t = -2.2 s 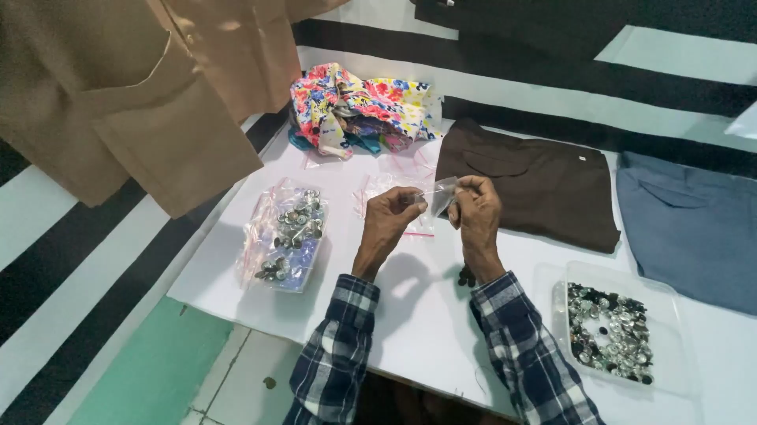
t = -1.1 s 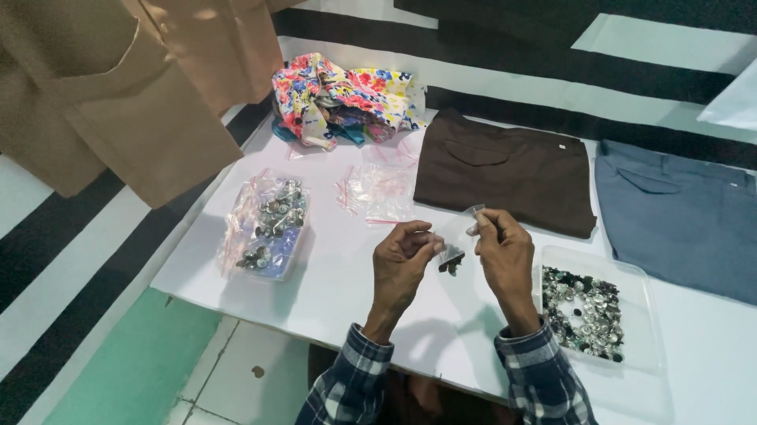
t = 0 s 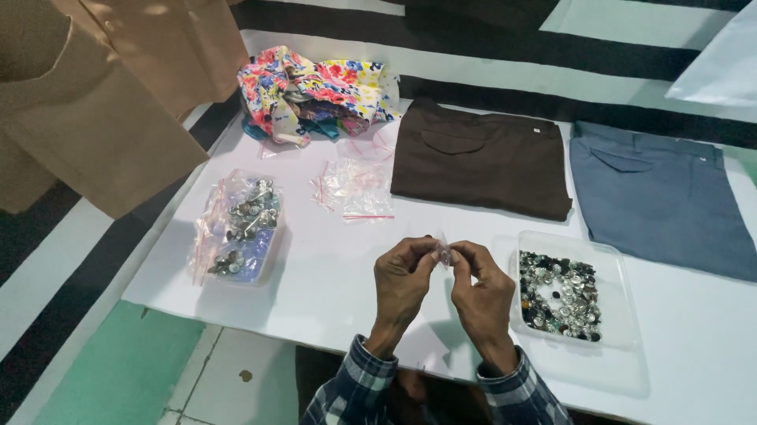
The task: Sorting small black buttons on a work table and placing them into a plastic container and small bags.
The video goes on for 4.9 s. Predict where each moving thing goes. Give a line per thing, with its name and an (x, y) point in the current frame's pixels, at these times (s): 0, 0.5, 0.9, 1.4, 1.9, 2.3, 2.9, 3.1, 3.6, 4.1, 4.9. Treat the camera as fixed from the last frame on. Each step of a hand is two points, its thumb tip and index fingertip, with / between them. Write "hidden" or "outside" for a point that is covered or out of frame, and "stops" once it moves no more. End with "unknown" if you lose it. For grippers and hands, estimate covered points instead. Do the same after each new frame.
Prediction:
small clear zip bag: (442, 251) (446, 251) (457, 246) (455, 247) (455, 259) (472, 283) (457, 297) (452, 304) (443, 292) (391, 244) (407, 252)
left hand: (442, 254)/(443, 241) (447, 257)/(449, 251) (439, 251)/(451, 244) (441, 247)/(453, 240) (440, 254)/(453, 248) (462, 302)/(484, 283) (451, 297)/(451, 286) (445, 303)/(446, 294) (434, 293)/(437, 289) (379, 247)/(381, 242) (398, 250)/(402, 244)
right hand: (455, 251)/(448, 246) (446, 263)/(439, 248) (461, 265)/(466, 227) (471, 260)/(455, 262) (473, 271)/(457, 275) (484, 287)/(475, 286) (477, 297)/(466, 298) (470, 299)/(460, 300) (454, 297)/(446, 293) (449, 258)/(442, 248) (441, 264)/(440, 259)

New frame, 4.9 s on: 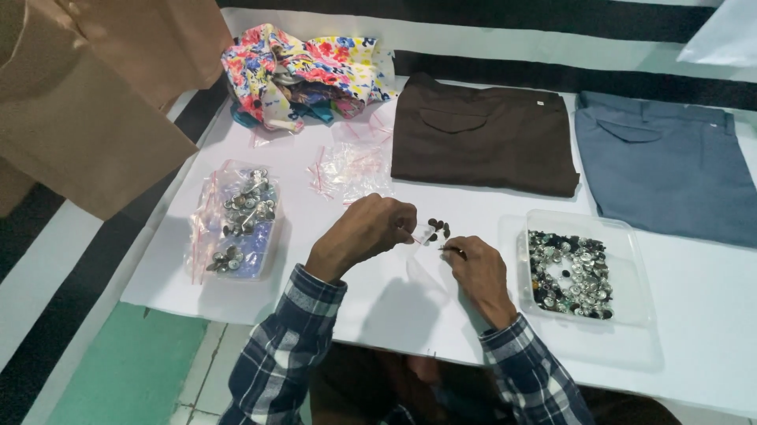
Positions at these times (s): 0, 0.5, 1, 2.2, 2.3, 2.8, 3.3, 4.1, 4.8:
left hand: (405, 242)/(410, 235) (420, 243)/(426, 235) (406, 238)/(409, 233) (417, 235)/(423, 231) (418, 234)/(423, 230) (398, 233)/(401, 228) (405, 235)/(413, 228) stops
right hand: (448, 252)/(447, 246) (444, 233)/(440, 226) (461, 218)/(452, 208) (436, 229)/(433, 219) (436, 226)/(434, 213) (433, 245)/(435, 235) (450, 238)/(451, 231) (431, 241)/(434, 231) (455, 216)/(453, 208)

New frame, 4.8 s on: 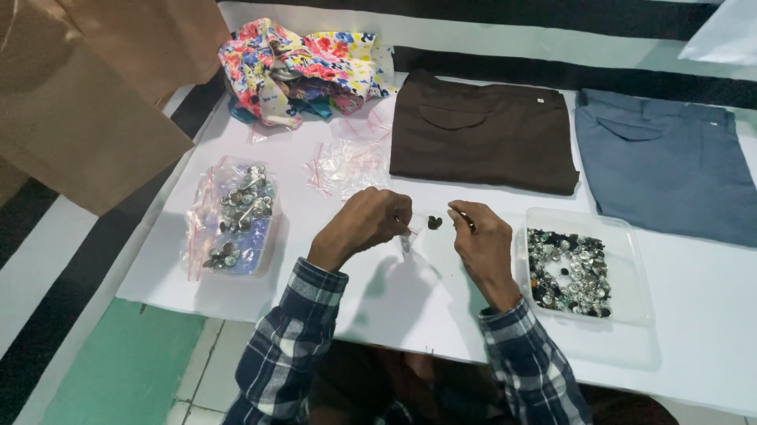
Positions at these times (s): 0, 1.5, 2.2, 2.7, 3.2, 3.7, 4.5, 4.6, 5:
small clear zip bag: (409, 237) (411, 238) (437, 236) (436, 231) (432, 236) (423, 240) (269, 200) (246, 198) (232, 207)
bunch of small dark buttons: (434, 222) (411, 244) (438, 247) (436, 243) (431, 247) (423, 247) (279, 205) (257, 203) (237, 213)
left hand: (400, 230)/(406, 225) (407, 229)/(412, 224) (423, 235)/(426, 227) (430, 222)/(434, 190) (436, 237)/(438, 218) (423, 226)/(426, 228) (240, 184)/(236, 179) (219, 188)/(214, 184) (207, 199)/(193, 195)
right hand: (453, 211)/(451, 204) (423, 224)/(423, 209) (442, 231)/(427, 213) (433, 218)/(432, 215) (444, 214)/(441, 213) (433, 218)/(430, 219) (278, 202)/(286, 189) (256, 204)/(266, 189) (242, 202)/(259, 182)

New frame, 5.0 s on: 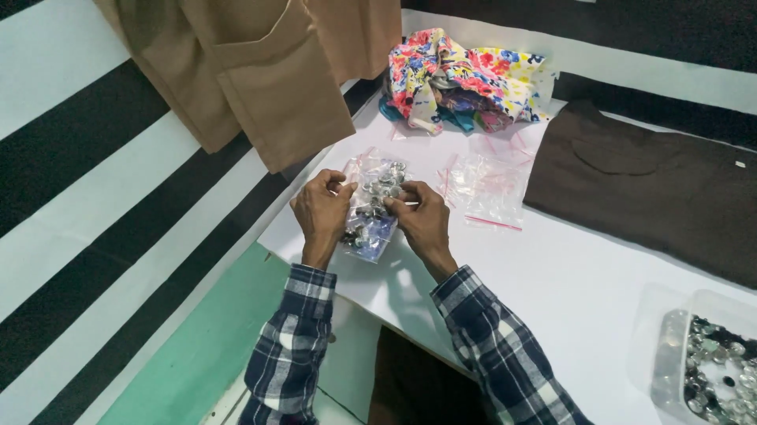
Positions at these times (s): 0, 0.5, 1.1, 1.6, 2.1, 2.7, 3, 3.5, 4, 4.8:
left hand: (356, 187)/(345, 180) (356, 186)/(347, 177) (353, 181)/(346, 174) (358, 178)/(344, 163) (465, 192)/(464, 181) (685, 366)/(724, 358) (677, 359)/(704, 350) (686, 352)/(688, 360) (717, 358)/(735, 361) (715, 344)/outside
right hand: (387, 198)/(403, 184) (391, 208)/(406, 192) (390, 210)/(401, 187) (398, 213)/(406, 193) (484, 228)/(486, 211) outside/(747, 351) outside outside/(748, 361) outside/(746, 385) (706, 412)/(699, 397)

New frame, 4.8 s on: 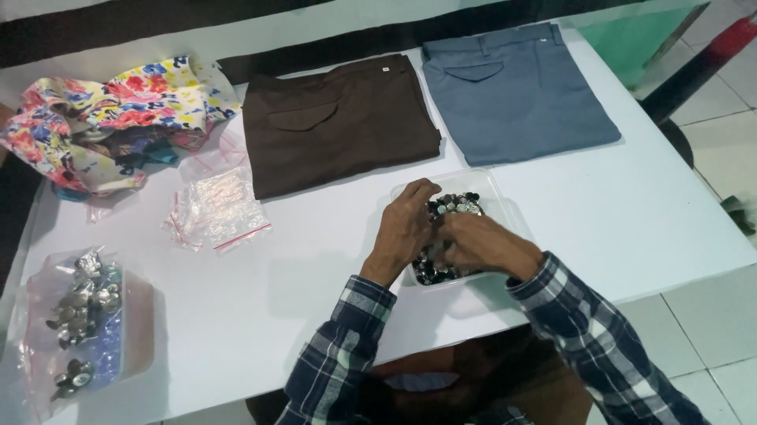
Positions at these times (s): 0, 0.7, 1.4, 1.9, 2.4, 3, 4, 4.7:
small black button: hidden hidden hidden hidden hidden hidden (339, 257) (322, 248)
left hand: (423, 213)/(440, 189) (419, 212)/(441, 189) (441, 226)/(451, 205) (437, 219)/(445, 208) (437, 221)/(443, 207) (437, 211)/(444, 200) (329, 257)/(332, 247) (316, 254)/(316, 243)
right hand: (446, 261)/(442, 252) (453, 256)/(452, 252) (454, 218)/(444, 224) (459, 228)/(449, 222) (463, 228)/(456, 226) (453, 234)/(446, 227) (343, 259)/(339, 252) (334, 249)/(332, 240)

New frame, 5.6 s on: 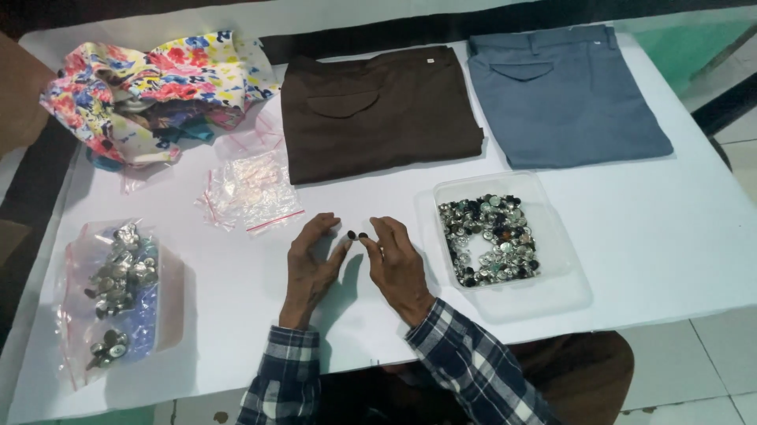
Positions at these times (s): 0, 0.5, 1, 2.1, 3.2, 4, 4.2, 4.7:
left hand: (351, 244)/(338, 220) (469, 243)/(470, 251) (485, 253)/(486, 253) (480, 230)/(487, 229) (479, 217)/(492, 206) (471, 206)/(486, 188) (466, 204)/(480, 181) (473, 199)/(482, 184)
right hand: (365, 239)/(372, 220) (488, 238)/(480, 234) (503, 230)/(492, 226) (502, 227)/(488, 224) (510, 239)/(501, 231) (509, 234)/(493, 234) (504, 222)/(482, 217) (495, 213)/(486, 205)

